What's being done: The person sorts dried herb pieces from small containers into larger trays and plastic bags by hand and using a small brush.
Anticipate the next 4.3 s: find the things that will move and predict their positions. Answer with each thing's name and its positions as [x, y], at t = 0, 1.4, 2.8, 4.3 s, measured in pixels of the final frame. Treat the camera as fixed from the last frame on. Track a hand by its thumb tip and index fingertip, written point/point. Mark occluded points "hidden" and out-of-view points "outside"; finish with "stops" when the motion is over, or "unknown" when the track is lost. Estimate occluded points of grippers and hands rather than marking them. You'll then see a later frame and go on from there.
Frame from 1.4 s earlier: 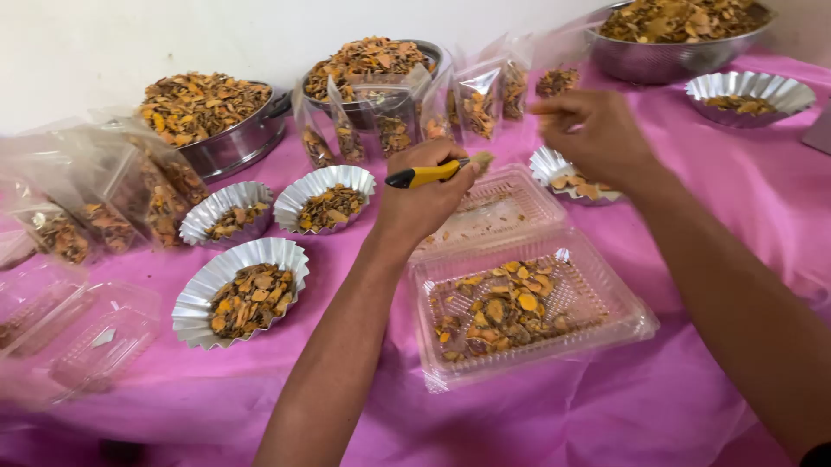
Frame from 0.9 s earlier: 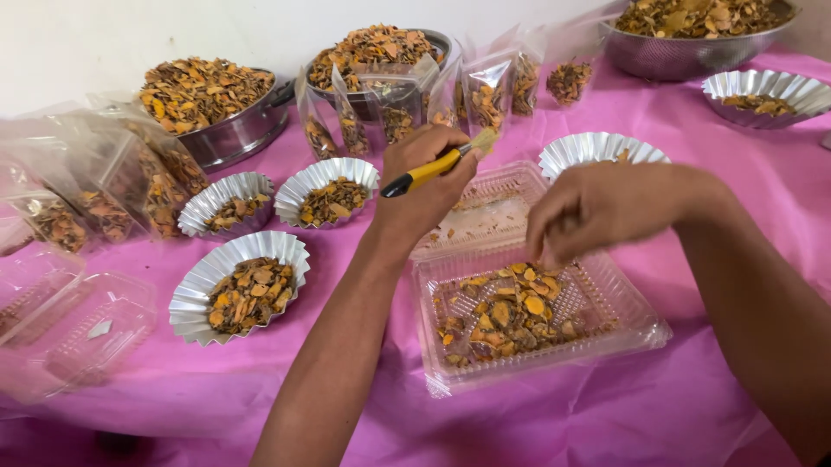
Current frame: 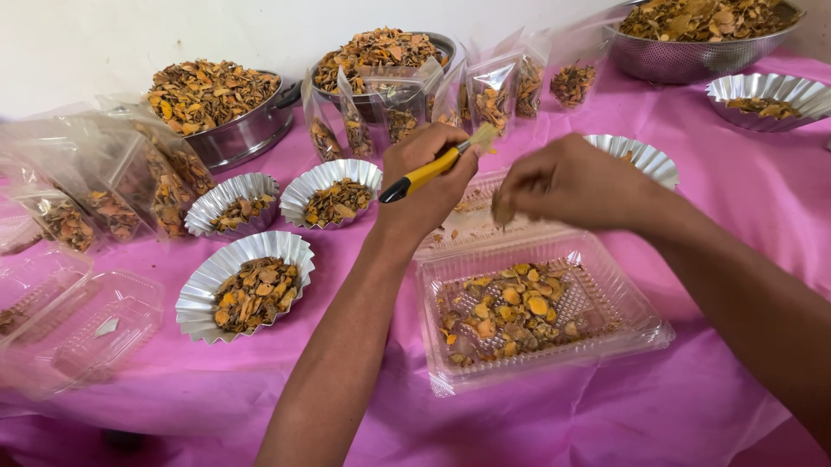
small brush with yellow and black handle: [438, 166] [452, 168] [423, 155] [430, 159]
oval brown dried herb slice: [503, 209] [507, 146] [508, 158] [528, 141]
left hand: [477, 145]/[471, 147] [490, 160]/[490, 156] [472, 135]/[471, 133] [483, 136]/[476, 124]
right hand: [510, 207]/[500, 211] [508, 137]/[506, 133] [509, 145]/[500, 143] [529, 134]/[521, 148]

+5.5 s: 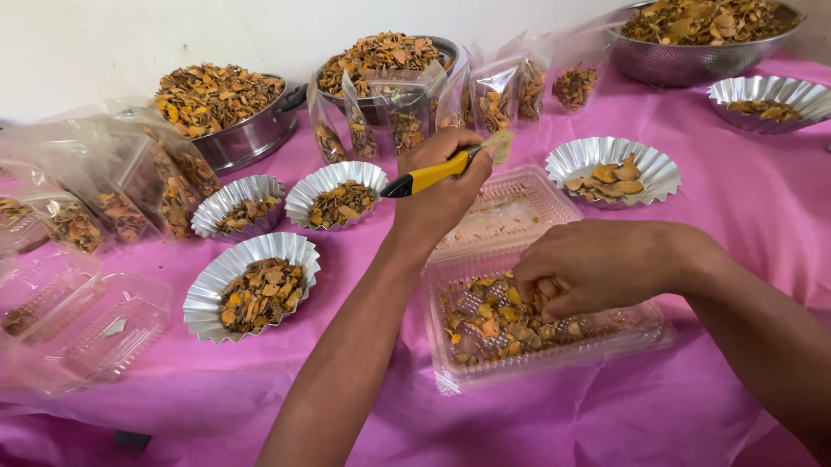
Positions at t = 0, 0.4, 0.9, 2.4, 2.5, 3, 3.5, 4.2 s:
small brush with yellow and black handle: [448, 167] [444, 166] [454, 171] [449, 165] [449, 167] [440, 163] [463, 175] [447, 168]
thin orange dried herb slice: hidden [535, 210] [511, 144] [509, 136] [512, 142] [522, 138] hidden hidden
left hand: [486, 149]/[485, 147] [485, 147]/[485, 149] [497, 148]/[490, 151] [488, 150]/[487, 153] [488, 160]/[488, 161] [491, 135]/[487, 132] [517, 169]/[495, 183] [478, 155]/[477, 168]
right hand: [552, 313]/[546, 314] [541, 211]/[521, 218] [508, 146]/[510, 145] [518, 153]/[505, 143] [518, 150]/[508, 143] [523, 138]/[518, 143] [568, 143]/[576, 149] [523, 317]/[492, 291]

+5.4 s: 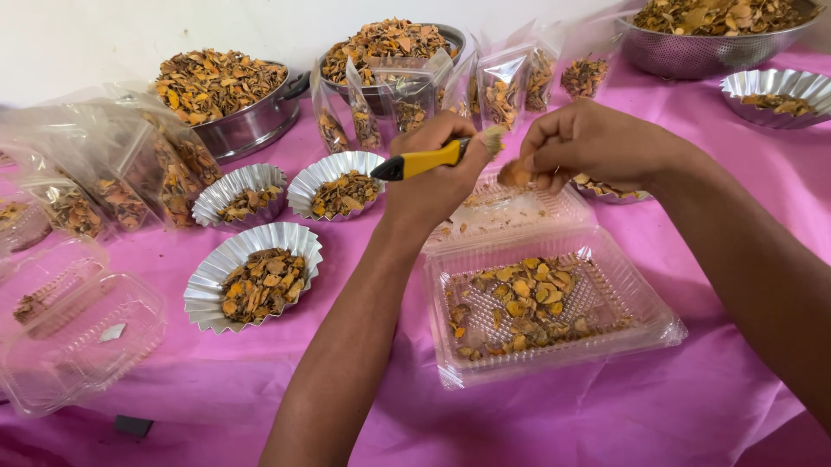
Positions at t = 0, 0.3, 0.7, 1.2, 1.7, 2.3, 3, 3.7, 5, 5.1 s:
small brush with yellow and black handle: [439, 157] [468, 168] [466, 165] [449, 157] [455, 159] [458, 162] [473, 175] [445, 158] [449, 150] [445, 149]
round orange-brown dried herb slice: [514, 174] [525, 147] [532, 150] [548, 182] [543, 184] [538, 190] [527, 155] [517, 137] hidden hidden
left hand: [482, 134]/[478, 142] [500, 156]/[493, 159] [499, 152]/[496, 152] [485, 145]/[482, 148] [485, 146]/[483, 157] [494, 149]/[487, 152] [511, 151]/[507, 151] [477, 128]/[478, 130] [490, 151]/[486, 157] [487, 145]/[483, 155]
right hand: [530, 163]/[529, 168] [526, 133]/[523, 141] [527, 138]/[527, 141] [528, 144]/[528, 141] [640, 145]/[625, 144] [551, 188]/[545, 179] [521, 160]/[520, 160] [511, 143]/[511, 140] [632, 162]/[614, 136] [615, 128]/[606, 120]

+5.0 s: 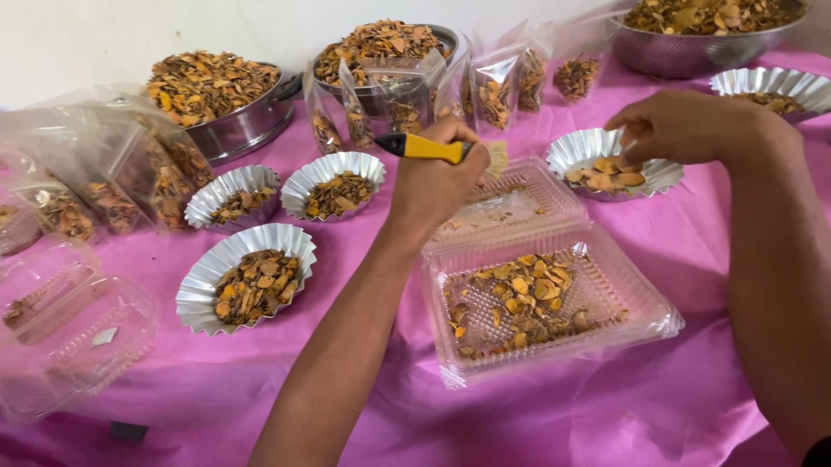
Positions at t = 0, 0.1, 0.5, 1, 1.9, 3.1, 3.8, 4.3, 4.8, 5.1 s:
small brown dried herb piece: hidden hidden hidden hidden [503, 162] [528, 128] hidden hidden hidden hidden
small yellow dried herb slice: hidden hidden hidden hidden hidden hidden hidden hidden [515, 187] [522, 161]
right hand: [625, 161]/[607, 135] [608, 127]/[599, 120] [549, 313]/[501, 268] [588, 317]/[567, 305] [512, 174]/[511, 170] [537, 124]/[540, 133] [570, 238]/[581, 237] [552, 291]/[570, 287] [527, 188]/[521, 186] [529, 168]/[524, 165]

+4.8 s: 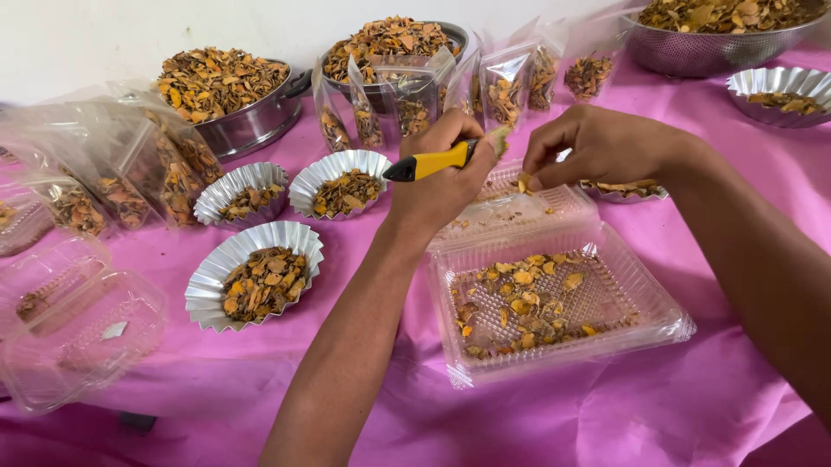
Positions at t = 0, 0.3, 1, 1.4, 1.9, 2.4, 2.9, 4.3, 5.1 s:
small brush with yellow and black handle: [448, 158] [444, 158] [465, 165] [470, 158] [422, 141] [442, 148] [459, 166] [452, 164] [473, 158]
small yellow dried herb slice: [522, 185] [529, 159] [529, 143] [516, 142] [515, 144] [518, 148] [527, 141] hidden hidden
small round orange herb slice: hidden hidden [511, 205] [511, 205] [511, 205] [511, 205] [511, 205] [509, 207] [520, 142]
left hand: [491, 138]/[482, 151] [491, 137]/[488, 142] [509, 153]/[506, 155] [499, 159]/[490, 167] [471, 119]/[473, 124] [483, 150]/[482, 154] [501, 157]/[500, 158] [494, 144]/[493, 149] [507, 167]/[496, 175]
right hand: [535, 187]/[528, 184] [537, 166]/[532, 164] [524, 148]/[525, 145] [511, 154]/[520, 143] [516, 157]/[517, 153] [522, 155]/[520, 151] [520, 147]/[519, 147] [507, 203]/[499, 203] [523, 140]/[523, 142]

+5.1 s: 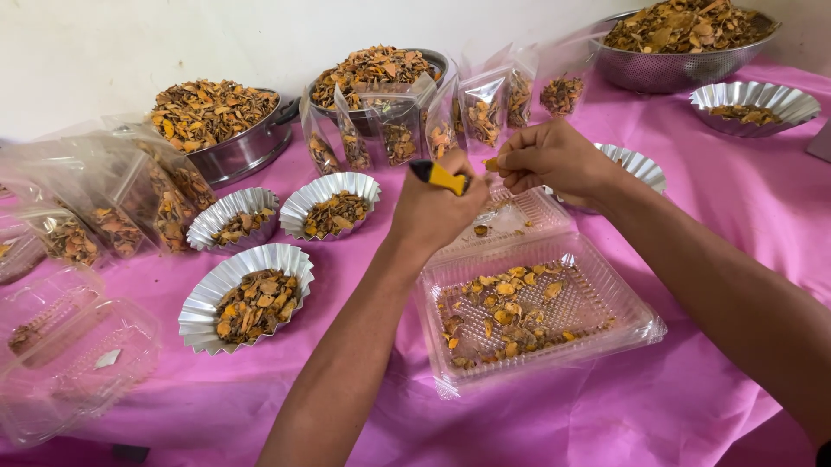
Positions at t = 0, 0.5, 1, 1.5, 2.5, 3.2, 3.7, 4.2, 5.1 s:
small brush with yellow and black handle: [451, 182] [403, 166] [423, 171] [428, 178] [420, 174] [432, 179] [430, 182] [420, 182] [441, 177]
small tan dried herb piece: hidden hidden hidden hidden hidden [510, 280] [503, 232] [491, 174] [488, 170]
left hand: [482, 189]/[473, 196] [449, 153]/[453, 150] [467, 169]/[463, 178] [461, 172]/[461, 176] [465, 172]/[462, 181] [469, 178]/[469, 182] [469, 176]/[467, 182] [460, 160]/[461, 167] [475, 178]/[475, 185]
right hand: [498, 162]/[499, 164] [501, 156]/[496, 159] [583, 158]/[583, 156] [488, 232]/[484, 229] [551, 158]/[560, 173] [512, 294]/[512, 284] [502, 234]/[507, 239] [495, 173]/[495, 180] [498, 174]/[493, 173]

